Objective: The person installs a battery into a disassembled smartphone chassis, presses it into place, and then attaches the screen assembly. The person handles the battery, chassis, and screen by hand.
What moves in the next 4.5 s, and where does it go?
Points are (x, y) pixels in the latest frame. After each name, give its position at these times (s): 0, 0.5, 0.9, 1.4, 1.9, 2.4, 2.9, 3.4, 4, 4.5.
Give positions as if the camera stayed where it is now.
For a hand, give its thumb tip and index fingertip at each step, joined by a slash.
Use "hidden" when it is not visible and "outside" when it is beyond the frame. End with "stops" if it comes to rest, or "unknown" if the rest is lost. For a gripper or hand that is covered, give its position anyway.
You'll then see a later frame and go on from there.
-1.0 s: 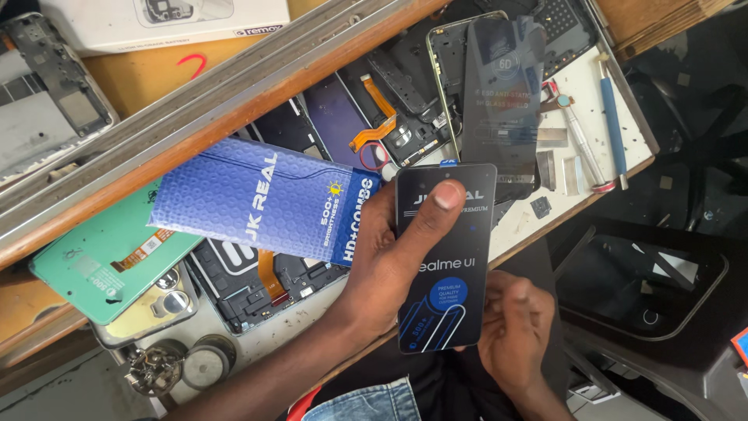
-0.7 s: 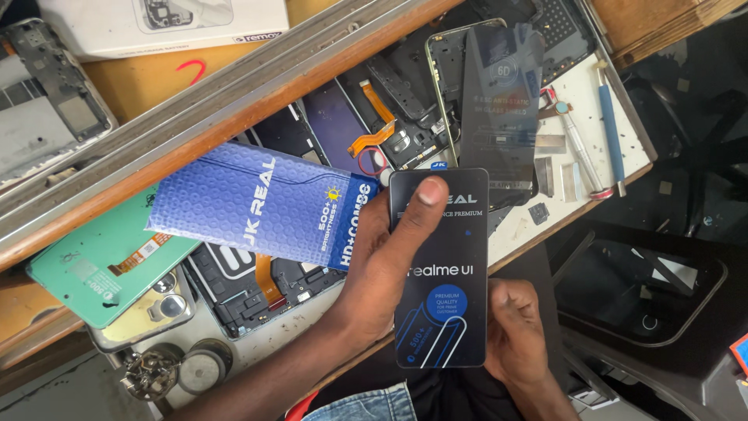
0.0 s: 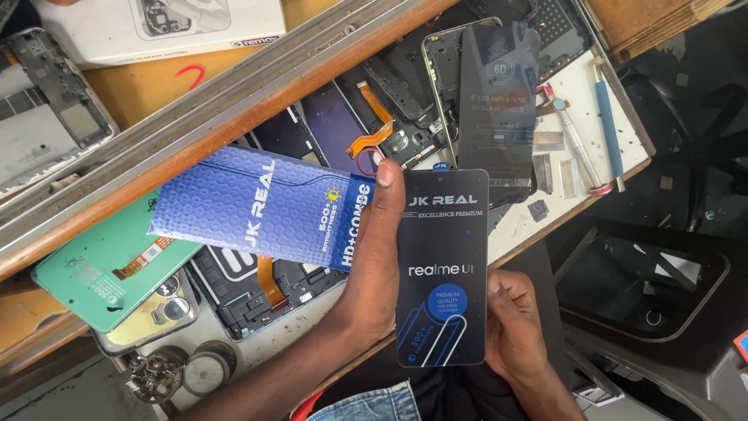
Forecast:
black smartphone with printed screen film: (442, 268) (442, 267) (440, 267) (440, 267) (440, 268) (440, 267) (438, 268) (433, 267) (415, 270) (422, 269)
left hand: (383, 165)/(460, 200) (380, 167)/(462, 207) (378, 165)/(456, 207) (381, 167)/(455, 199) (383, 168)/(453, 192) (381, 166)/(454, 195) (380, 166)/(456, 199) (370, 164)/(452, 208) (345, 167)/(433, 201) (357, 166)/(437, 207)
right hand: (499, 279)/(466, 303) (497, 278)/(465, 301) (494, 279)/(460, 299) (494, 278)/(461, 299) (493, 278)/(461, 301) (493, 278)/(458, 299) (491, 277)/(454, 294) (485, 279)/(449, 291) (472, 281)/(444, 308) (474, 280)/(444, 298)

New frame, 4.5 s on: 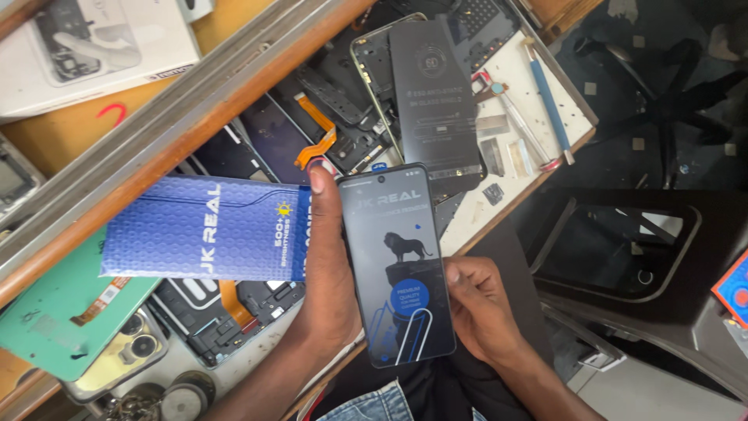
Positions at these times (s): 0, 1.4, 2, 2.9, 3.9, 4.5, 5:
black smartphone with printed screen film: (397, 265) (423, 265) (427, 266) (425, 264) (401, 230) stops
left hand: (312, 175)/(401, 203) (343, 192)/(419, 194) (344, 196)/(423, 199) (346, 189)/(420, 197) (319, 177)/(390, 173) stops
right hand: (453, 268)/(428, 290) (431, 327)/(420, 281) (459, 291)/(423, 277) (453, 305)/(422, 267) (446, 269)/(407, 236) stops

